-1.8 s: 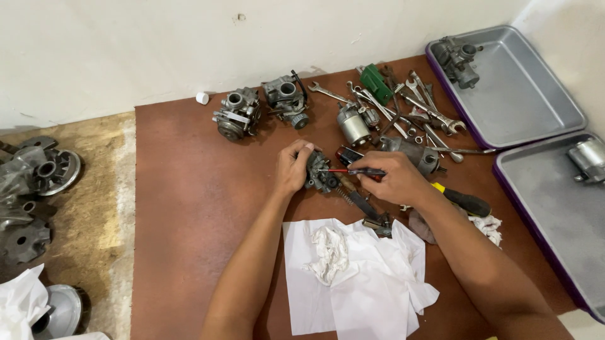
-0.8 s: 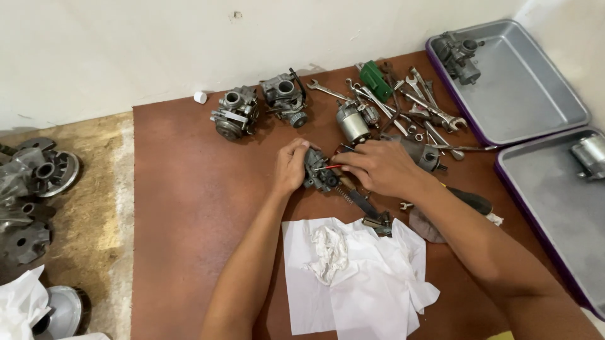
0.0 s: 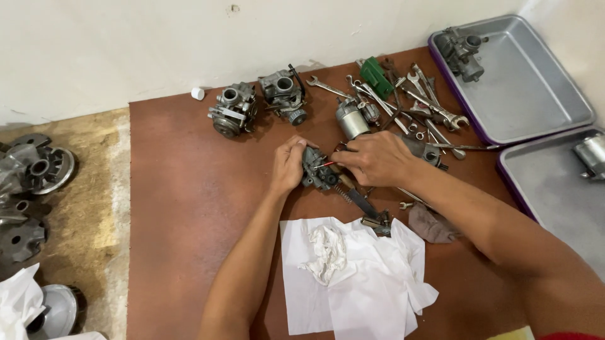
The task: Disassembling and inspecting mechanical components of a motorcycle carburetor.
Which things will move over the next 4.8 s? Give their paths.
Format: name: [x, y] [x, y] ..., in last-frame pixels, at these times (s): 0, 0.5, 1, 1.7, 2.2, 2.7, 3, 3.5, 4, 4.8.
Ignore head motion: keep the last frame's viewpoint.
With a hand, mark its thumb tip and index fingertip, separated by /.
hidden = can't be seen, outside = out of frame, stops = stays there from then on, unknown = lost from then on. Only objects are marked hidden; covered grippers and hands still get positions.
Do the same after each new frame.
small red-shaft tester screwdriver: [335, 162] [333, 160] [329, 160] [335, 172] [331, 163] [329, 162] [336, 150] [358, 152] [347, 159] [303, 142]
small dark gray carburetor: [319, 169] [319, 170] [318, 172] [318, 172] [318, 174] [318, 175] [319, 175] [319, 174] [320, 176] [322, 181]
left hand: [303, 143]/[317, 148] [305, 144]/[319, 150] [306, 144]/[319, 150] [308, 145]/[321, 152] [308, 146]/[321, 152] [307, 147]/[320, 153] [310, 144]/[319, 157] [310, 146]/[323, 154] [312, 146]/[320, 157] [305, 154]/[314, 161]
right hand: [342, 159]/[338, 160] [344, 158]/[339, 157] [341, 151]/[340, 152] [346, 171]/[344, 171] [340, 158]/[345, 157] [343, 151]/[339, 153] [352, 152]/[350, 142] [373, 156]/[362, 145] [353, 166]/[350, 158] [298, 158]/[293, 140]

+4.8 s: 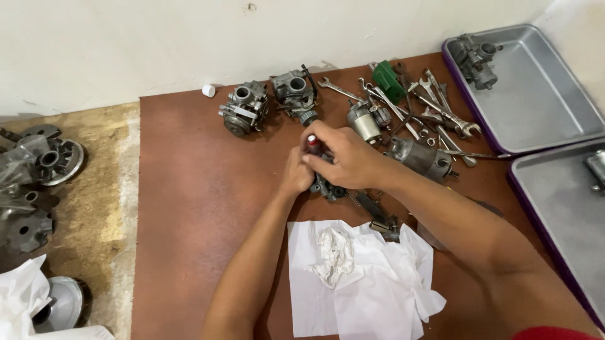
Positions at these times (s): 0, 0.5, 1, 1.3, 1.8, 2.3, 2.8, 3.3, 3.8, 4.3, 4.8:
small red-shaft tester screwdriver: [313, 144] [332, 148] [332, 153] [331, 157] hidden hidden hidden hidden hidden hidden [372, 138]
small dark gray carburetor: [327, 184] [328, 184] [328, 188] [327, 184] [323, 187] [321, 187] [320, 189] [321, 187] [312, 190] [316, 194] [326, 180]
left hand: [311, 156]/[320, 164] [321, 149]/[320, 169] [319, 153]/[321, 176] [319, 150]/[324, 168] [321, 152]/[323, 170] [320, 147]/[323, 168] [319, 151]/[321, 169] [318, 151]/[322, 171] [315, 153]/[317, 171] [316, 160]/[314, 174] [318, 151]/[326, 162]
right hand: [308, 161]/[303, 143] [318, 161]/[319, 155] [312, 153]/[327, 178] [325, 126]/[326, 154] [314, 131]/[316, 160] [317, 134]/[317, 165] [305, 146]/[319, 175] [323, 136]/[326, 167] [304, 143]/[315, 174] [294, 155]/[315, 182] [362, 141]/[363, 152]

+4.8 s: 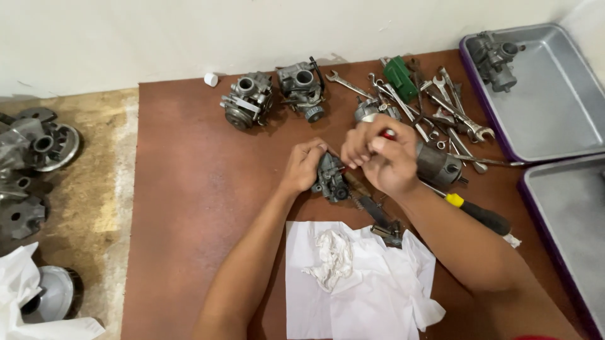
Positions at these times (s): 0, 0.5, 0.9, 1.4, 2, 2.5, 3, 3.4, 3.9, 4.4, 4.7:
small red-shaft tester screwdriver: [384, 138] [382, 176] [377, 184] [371, 176] [366, 160] [364, 159] [354, 178] [347, 173] stops
right hand: [373, 140]/[374, 152] [398, 178]/[401, 170] [382, 190]/[375, 178] [378, 181]/[371, 176] [375, 163]/[370, 162] [370, 160]/[369, 161] [378, 184]/[360, 174] [378, 174]/[357, 177] [379, 166]/[359, 171] stops

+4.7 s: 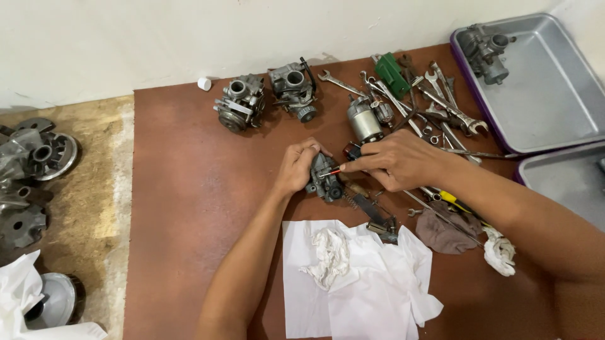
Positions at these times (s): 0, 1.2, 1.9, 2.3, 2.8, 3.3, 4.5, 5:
small red-shaft tester screwdriver: [338, 171] [337, 171] [338, 179] [335, 177] [334, 173] [334, 175] [336, 170] [401, 196]
right hand: [369, 164]/[349, 172] [369, 165]/[345, 168] [362, 186]/[343, 183] [355, 176]/[345, 180] [364, 165]/[346, 172] [369, 167]/[346, 173] [372, 161]/[345, 167] [411, 209]/[408, 197]

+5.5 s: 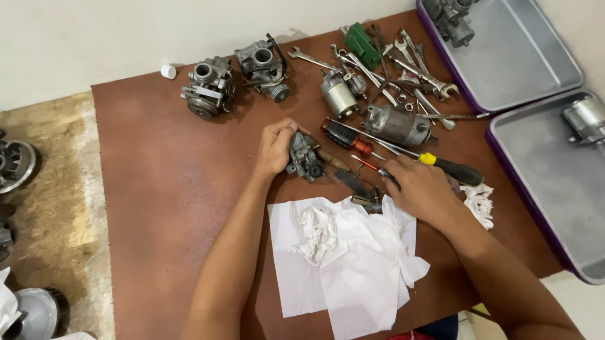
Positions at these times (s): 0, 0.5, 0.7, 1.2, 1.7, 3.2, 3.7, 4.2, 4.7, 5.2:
small red-shaft tester screwdriver: [380, 171] [379, 174] [379, 173] [390, 175] [347, 144] [310, 125] [298, 139] [299, 133] [308, 127] hidden
right hand: [388, 182]/[387, 170] [378, 179]/[376, 173] [377, 178]/[375, 171] [398, 189]/[397, 170] [351, 150]/[356, 138] [317, 111]/[309, 115] [290, 141]/[286, 148] [294, 139]/[293, 150] [303, 131]/[302, 143] [290, 141]/[293, 158]

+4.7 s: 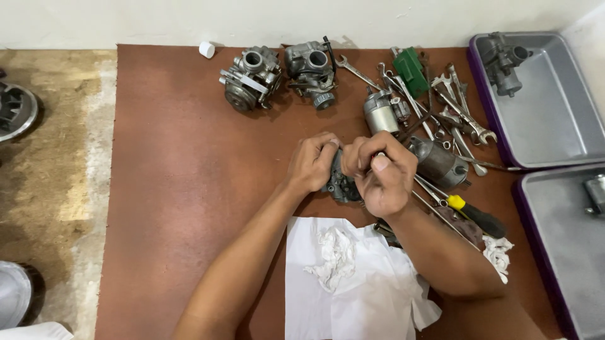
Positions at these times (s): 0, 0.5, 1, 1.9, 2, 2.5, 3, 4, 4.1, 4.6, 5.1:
small red-shaft tester screwdriver: [377, 157] hidden hidden [372, 159] [375, 158] [388, 155] [401, 152] [405, 200] [405, 203] [376, 180] [374, 180]
small dark gray carburetor: [340, 179] [333, 189] [336, 159] [337, 183] [336, 183] [330, 190] [337, 177] [329, 179] stops
right hand: [374, 161]/[363, 170] [345, 164]/[338, 180] [330, 176]/[340, 205] [368, 127]/[369, 159] [368, 131]/[368, 165] [345, 150]/[352, 190] [418, 122]/[401, 148] [391, 175]/[389, 161] [386, 179]/[386, 160] [370, 185]/[372, 169] [369, 186]/[373, 170]

